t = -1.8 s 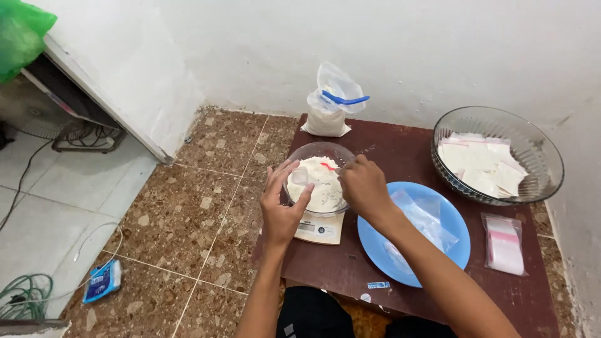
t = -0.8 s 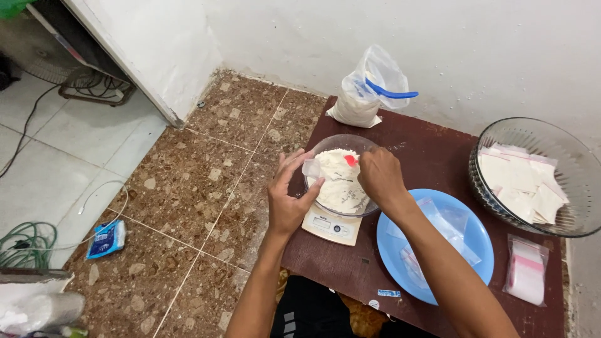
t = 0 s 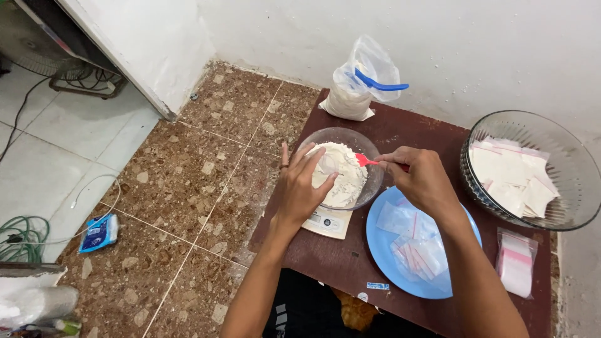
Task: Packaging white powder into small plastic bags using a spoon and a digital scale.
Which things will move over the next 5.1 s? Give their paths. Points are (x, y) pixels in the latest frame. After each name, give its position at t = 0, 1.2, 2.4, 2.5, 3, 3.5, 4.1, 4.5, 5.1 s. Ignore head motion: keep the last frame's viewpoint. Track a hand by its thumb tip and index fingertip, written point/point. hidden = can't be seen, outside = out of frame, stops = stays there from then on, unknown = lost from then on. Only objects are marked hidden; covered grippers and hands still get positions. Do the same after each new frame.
small red plastic spoon: (370, 161) (348, 163) (351, 166) (343, 168) (368, 155) (351, 163) (355, 166) stops
small clear zip bag: (326, 164) (296, 155) (326, 172) (326, 173) (314, 167) (319, 170) (386, 191) (428, 219) (471, 184)
left hand: (339, 174)/(325, 149) (309, 165)/(296, 144) (335, 180)/(326, 155) (335, 181)/(326, 157) (324, 177)/(312, 153) (328, 183)/(317, 157) (396, 213)/(381, 169) (418, 215)/(424, 197) (463, 172)/(462, 169)
right hand: (382, 165)/(378, 158) (358, 162)/(356, 162) (361, 168)/(357, 161) (348, 170)/(346, 167) (376, 155)/(377, 160) (357, 159)/(360, 154) (404, 197)/(403, 193) (453, 216)/(448, 213) (500, 180)/(502, 168)

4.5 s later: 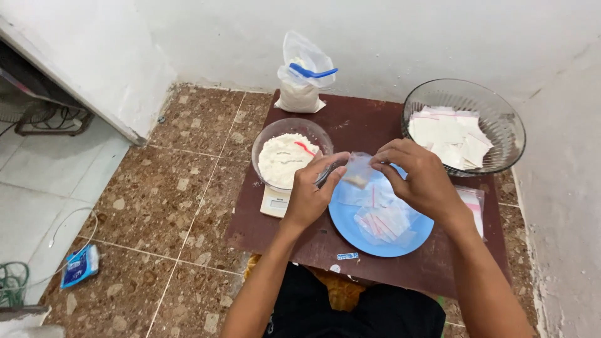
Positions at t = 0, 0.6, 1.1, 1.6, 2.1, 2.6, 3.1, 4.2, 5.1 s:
small clear zip bag: (357, 171) (392, 138) (410, 110) (411, 99) (408, 99) (413, 108) (404, 101) (401, 89) (398, 93)
left hand: (347, 169)/(350, 153) (382, 128)/(383, 127) (404, 98)/(405, 99) (407, 92)/(406, 93) (406, 92)/(409, 95) (411, 98)/(410, 100) (400, 88)/(398, 89) (417, 103)/(409, 92) (409, 105)/(405, 100)
right hand: (377, 165)/(372, 163) (412, 129)/(413, 119) (423, 106)/(424, 104) (419, 97)/(418, 97) (414, 97)/(414, 98) (417, 104)/(420, 102) (418, 100)/(415, 101) (410, 102)/(406, 105) (400, 106)/(397, 111)

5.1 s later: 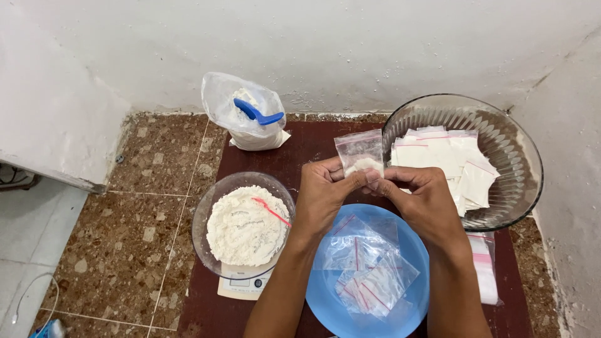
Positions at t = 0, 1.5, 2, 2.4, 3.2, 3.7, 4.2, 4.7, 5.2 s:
small clear zip bag: (361, 157) (357, 165) (358, 165) (346, 169) (340, 169) (344, 167) (343, 178) (338, 247) (341, 309)
left hand: (377, 174)/(372, 162) (372, 171)/(364, 156) (350, 157)/(343, 142) (369, 182)/(360, 170) (368, 168)/(358, 156) (360, 164)/(355, 155) (351, 170)/(347, 152) (364, 274)/(358, 240) (354, 319)/(352, 293)
right hand: (364, 178)/(361, 186) (364, 191)/(363, 187) (364, 191)/(364, 189) (356, 196)/(355, 195) (349, 195)/(346, 194) (354, 191)/(352, 191) (345, 200)/(344, 203) (338, 276)/(325, 275) (346, 337)/(329, 321)

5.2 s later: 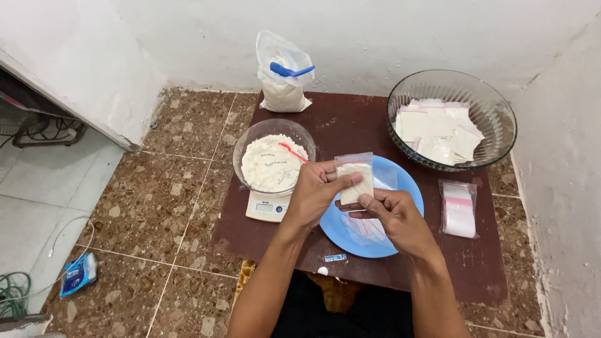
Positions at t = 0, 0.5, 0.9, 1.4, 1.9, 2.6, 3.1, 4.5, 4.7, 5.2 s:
small clear zip bag: (355, 179) (353, 195) (350, 198) (354, 199) (354, 200) (343, 205) (338, 202) (343, 212) (338, 210) (331, 207)
left hand: (364, 178)/(363, 168) (357, 188)/(359, 171) (373, 211)/(368, 183) (380, 198)/(375, 182) (372, 184)/(379, 177) (359, 184)/(365, 177) (356, 189)/(358, 178) (341, 195)/(353, 201) (341, 188)/(351, 198) (331, 185)/(344, 191)
right hand: (357, 197)/(344, 195) (358, 212)/(341, 209) (354, 217)/(340, 215) (352, 218)/(340, 215) (355, 220)/(342, 219) (330, 216)/(329, 214) (330, 225)/(327, 225) (328, 220)/(328, 220) (319, 228)/(321, 230) (330, 228)/(317, 234)

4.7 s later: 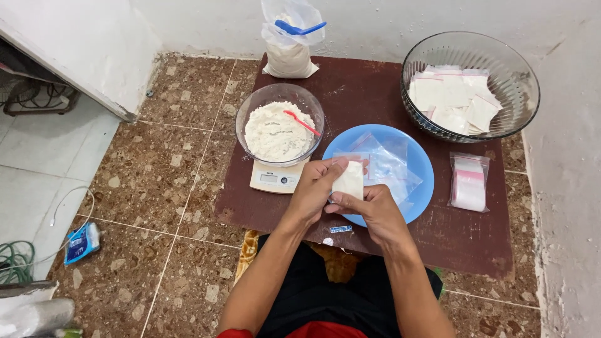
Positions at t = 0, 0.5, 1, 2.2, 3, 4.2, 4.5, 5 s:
small clear zip bag: (349, 178) (342, 175) (336, 183) (315, 198) (331, 204) (486, 76) (483, 74) (476, 76)
left hand: (354, 155)/(364, 165) (344, 151)/(357, 158) (308, 153)/(349, 151) (275, 172)/(324, 150) (328, 178)/(345, 162) (327, 171)/(341, 157) (331, 168)/(347, 156) (331, 167)/(347, 155)
right hand: (329, 197)/(330, 199) (340, 197)/(325, 203) (345, 201)/(331, 208) (320, 216)/(313, 233) (333, 209)/(329, 211) (480, 73)/(502, 77) (480, 76)/(494, 79) (493, 70)/(497, 59)

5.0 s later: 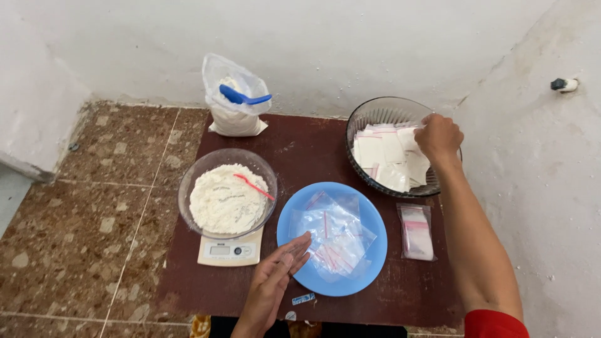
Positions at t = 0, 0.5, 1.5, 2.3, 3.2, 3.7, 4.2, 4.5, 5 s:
small clear zip bag: hidden hidden hidden (330, 260) (325, 263) (320, 266) (312, 275) (316, 282) (317, 275)
left hand: (291, 254)/(306, 234) (279, 267)/(291, 242) (294, 274)/(301, 256) (295, 287)/(302, 268) (292, 288)/(300, 271) (309, 286)/(313, 277) (303, 280)/(305, 276) (309, 286)/(307, 292) (326, 283)/(313, 259)
right hand: (424, 132)/(425, 122) (376, 154)/(376, 152) (337, 269)/(340, 252) (345, 259)/(337, 250) (337, 263)/(335, 265) (319, 282)/(323, 283) (311, 280)/(315, 285) (325, 267)/(327, 276) (322, 272)/(323, 275)

